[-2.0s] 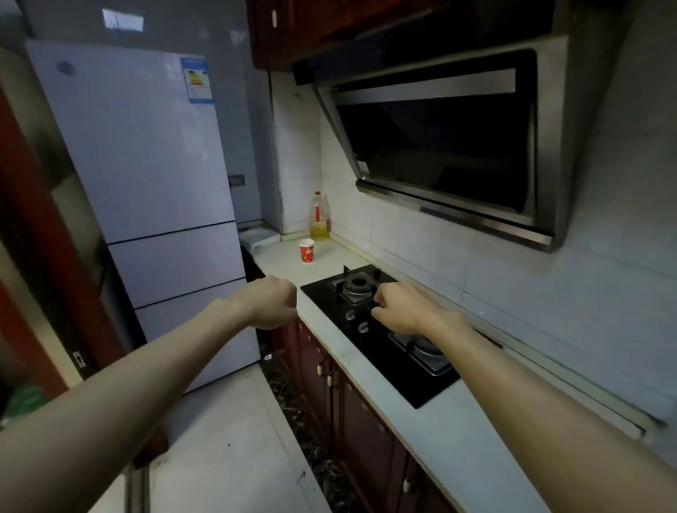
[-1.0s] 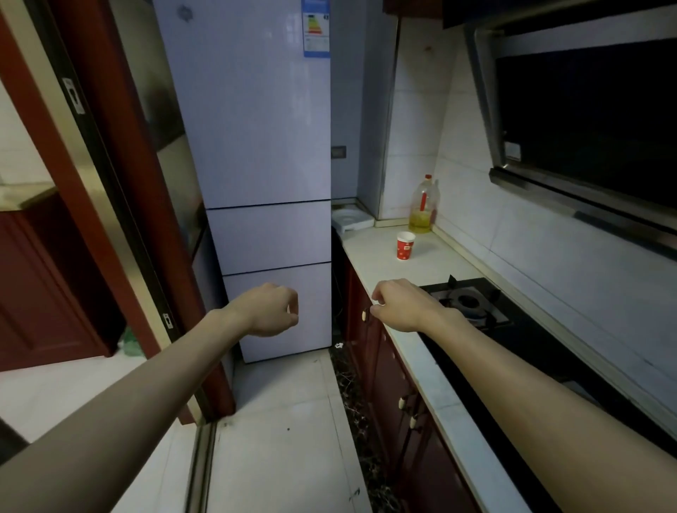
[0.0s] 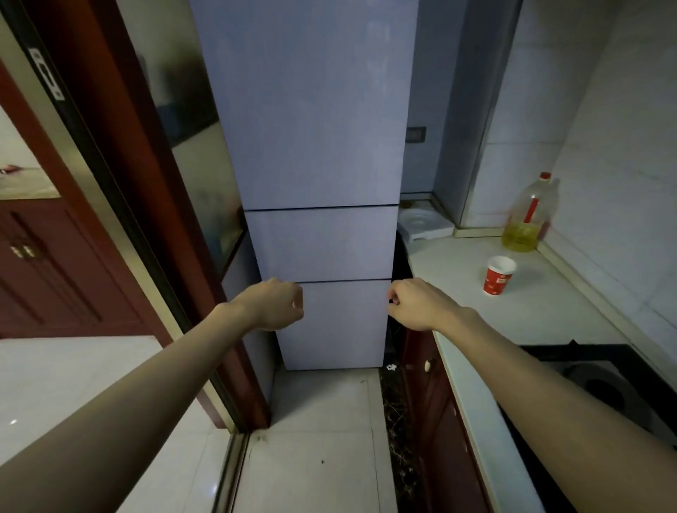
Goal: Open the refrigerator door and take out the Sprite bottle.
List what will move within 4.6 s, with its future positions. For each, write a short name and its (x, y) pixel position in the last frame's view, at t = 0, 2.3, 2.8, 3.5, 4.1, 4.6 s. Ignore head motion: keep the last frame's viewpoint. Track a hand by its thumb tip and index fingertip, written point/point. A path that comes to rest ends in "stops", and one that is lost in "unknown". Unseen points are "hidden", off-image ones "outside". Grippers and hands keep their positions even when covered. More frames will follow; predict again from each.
white upper refrigerator door: (312, 90) (312, 90) (249, 115) (273, 122) (326, 129) (380, 104)

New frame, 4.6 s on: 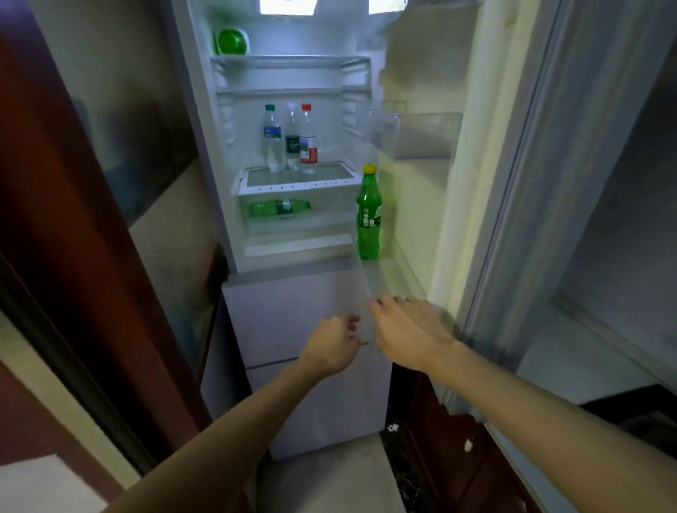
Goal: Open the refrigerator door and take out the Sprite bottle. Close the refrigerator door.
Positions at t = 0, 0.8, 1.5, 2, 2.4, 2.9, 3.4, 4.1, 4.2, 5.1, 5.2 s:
white upper refrigerator door: (471, 169) (500, 172) (492, 188) (474, 185) (472, 184) (485, 192) (496, 199) (394, 198) (377, 177) (309, 133) (309, 133)
green Sprite bottle: (368, 215) (368, 215) (380, 210) (360, 192) (344, 184) (348, 264) (362, 296) (279, 311) (256, 315) (209, 297) (213, 291)
yellow bottle cap: (369, 168) (369, 168) (377, 166) (343, 150) (335, 138) (353, 211) (370, 238) (273, 251) (246, 253) (185, 239) (188, 236)
left hand: (351, 335)/(356, 318) (358, 222)/(350, 212) (398, 210)/(383, 204) (374, 194)/(364, 186) (361, 186)/(350, 172) (371, 267)/(354, 249) (383, 303)/(367, 278) (306, 316)/(286, 292) (287, 315)/(262, 296) (237, 292)/(213, 281) (239, 286)/(217, 275)
right hand: (377, 322)/(369, 301) (393, 266)/(399, 264) (391, 283)/(396, 275) (392, 291)/(389, 275) (393, 294)/(386, 278) (374, 285)/(381, 293) (564, 246)/(565, 223) (380, 243)/(411, 204) (330, 240)/(362, 191) (201, 195)/(202, 151) (219, 197)/(209, 157)

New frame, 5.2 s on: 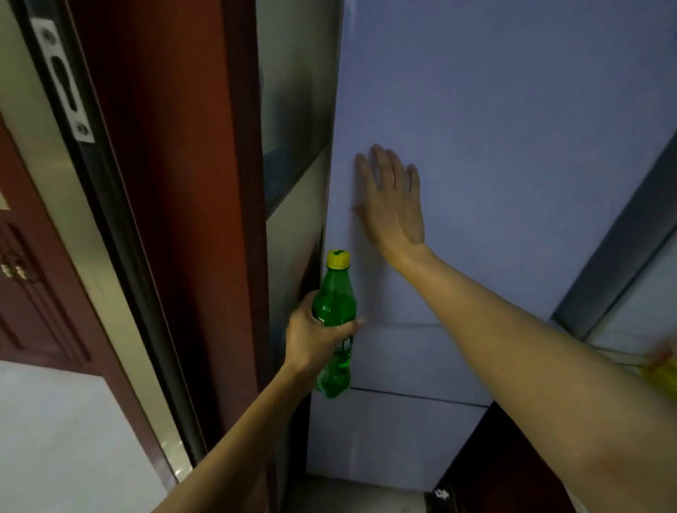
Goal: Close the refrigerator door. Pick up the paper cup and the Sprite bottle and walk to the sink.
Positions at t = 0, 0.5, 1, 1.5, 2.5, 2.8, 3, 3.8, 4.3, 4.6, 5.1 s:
white upper refrigerator door: (487, 148) (469, 164) (568, 294) (568, 294) (568, 294) (568, 294) (568, 294) hidden hidden hidden hidden
green Sprite bottle: (335, 324) (342, 294) (377, 301) (579, 407) outside (666, 412) (662, 409) outside outside hidden hidden
yellow bottle cap: (337, 259) (348, 241) (392, 248) (613, 338) outside outside outside outside outside hidden hidden
left hand: (363, 324)/(338, 300) (366, 291)/(345, 275) (402, 307)/(385, 286) (637, 433)/(588, 384) outside outside/(676, 408) outside/(670, 405) outside outside unknown
right hand: (361, 206)/(367, 157) (373, 189)/(364, 160) (417, 210)/(406, 185) (655, 388)/(642, 375) outside outside (676, 447)/outside outside unknown

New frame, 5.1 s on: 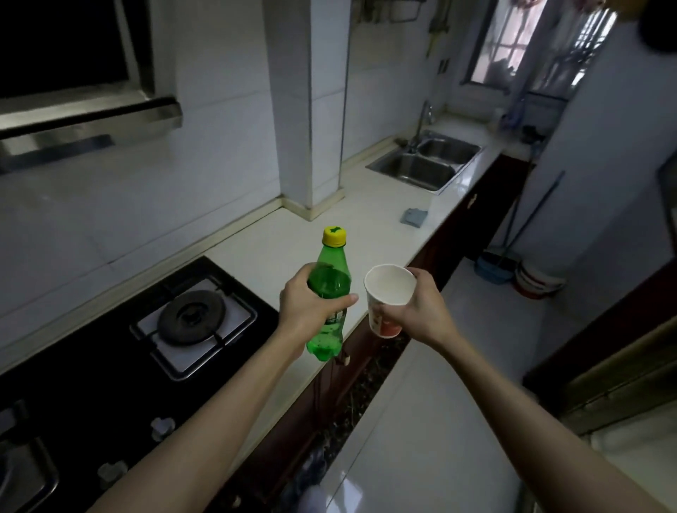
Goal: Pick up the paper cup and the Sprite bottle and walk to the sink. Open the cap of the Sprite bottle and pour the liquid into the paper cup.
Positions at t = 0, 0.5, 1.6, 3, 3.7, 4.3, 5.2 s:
green Sprite bottle: (329, 294) (365, 231) (360, 207) (367, 198) (365, 187) (363, 187) (370, 182)
yellow bottle cap: (334, 236) (373, 192) (349, 180) (370, 162) hidden hidden hidden
red and white paper cup: (388, 297) (408, 236) (378, 202) (374, 215) stops
left hand: (356, 297)/(331, 271) (384, 232)/(367, 217) (374, 201)/(351, 199) (380, 199)/(359, 191) (378, 193)/(361, 177) (375, 190)/(355, 177) (382, 185)/(363, 173)
right hand: (374, 305)/(405, 270) (396, 244)/(416, 226) (376, 215)/(374, 206) (364, 157)/(377, 170) (369, 149)/(378, 166) (359, 147)/(373, 155) (360, 146)/(372, 153)

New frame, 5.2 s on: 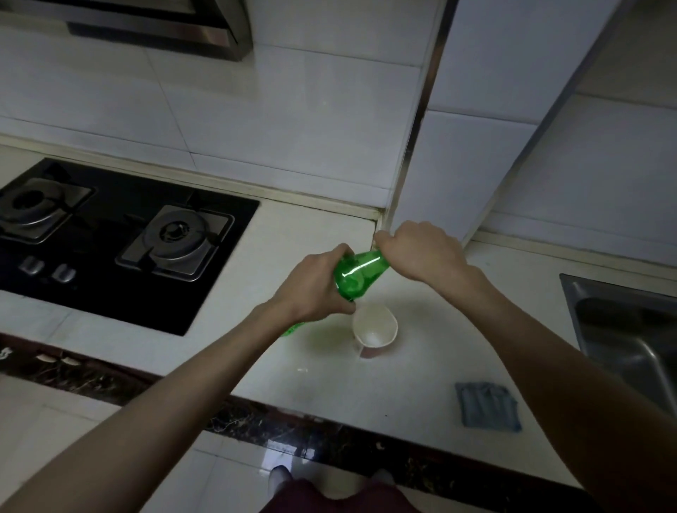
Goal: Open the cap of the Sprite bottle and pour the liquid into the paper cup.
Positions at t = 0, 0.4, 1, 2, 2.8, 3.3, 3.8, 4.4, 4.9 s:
green Sprite bottle: (341, 283) (324, 299) (331, 291) (315, 303) (307, 327) (308, 334) stops
yellow bottle cap: hidden hidden hidden (367, 264) (391, 293) (408, 311) (416, 314) stops
left hand: (355, 306)/(354, 262) (340, 326)/(353, 286) (346, 317)/(353, 276) (329, 328)/(338, 291) (319, 348)/(324, 314) (318, 352)/(321, 317) (315, 355)/(317, 322) stops
right hand: (382, 223)/(398, 251) (376, 244)/(394, 266) (385, 226)/(406, 262) (355, 275)/(356, 251) (386, 302)/(383, 290) (404, 317)/(405, 304) (412, 318)/(412, 307) stops

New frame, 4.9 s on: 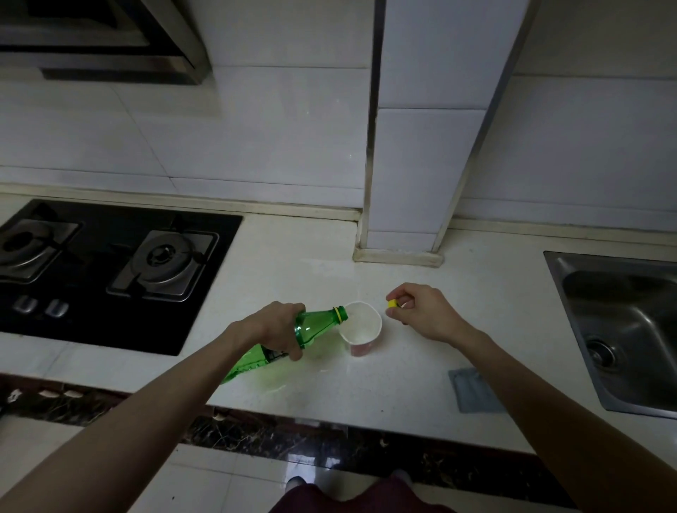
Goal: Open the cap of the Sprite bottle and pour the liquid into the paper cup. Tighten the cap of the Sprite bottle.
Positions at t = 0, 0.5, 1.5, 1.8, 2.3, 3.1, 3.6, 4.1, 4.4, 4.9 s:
green Sprite bottle: (288, 338) (288, 336) (273, 295) (284, 291) (296, 280) (290, 263) (277, 256) (266, 261) (252, 264) (242, 268)
yellow bottle cap: (392, 304) (390, 296) (308, 225) (320, 220) (338, 204) (332, 195) (310, 192) (292, 196) (282, 199) (266, 205)
left hand: (299, 357)/(298, 326) (303, 351)/(301, 317) (284, 320)/(300, 283) (300, 313)/(312, 279) (320, 301)/(321, 264) (311, 285)/(316, 245) (299, 278)/(309, 230) (290, 276)/(289, 231) (275, 278)/(270, 237) (262, 283)/(266, 241)
right hand: (388, 309)/(388, 298) (385, 302)/(385, 290) (316, 237)/(290, 217) (280, 198)/(350, 217) (298, 206)/(355, 216) (304, 174)/(343, 192) (286, 178)/(334, 198) (272, 179)/(317, 203) (273, 184)/(300, 215) (250, 190)/(288, 217)

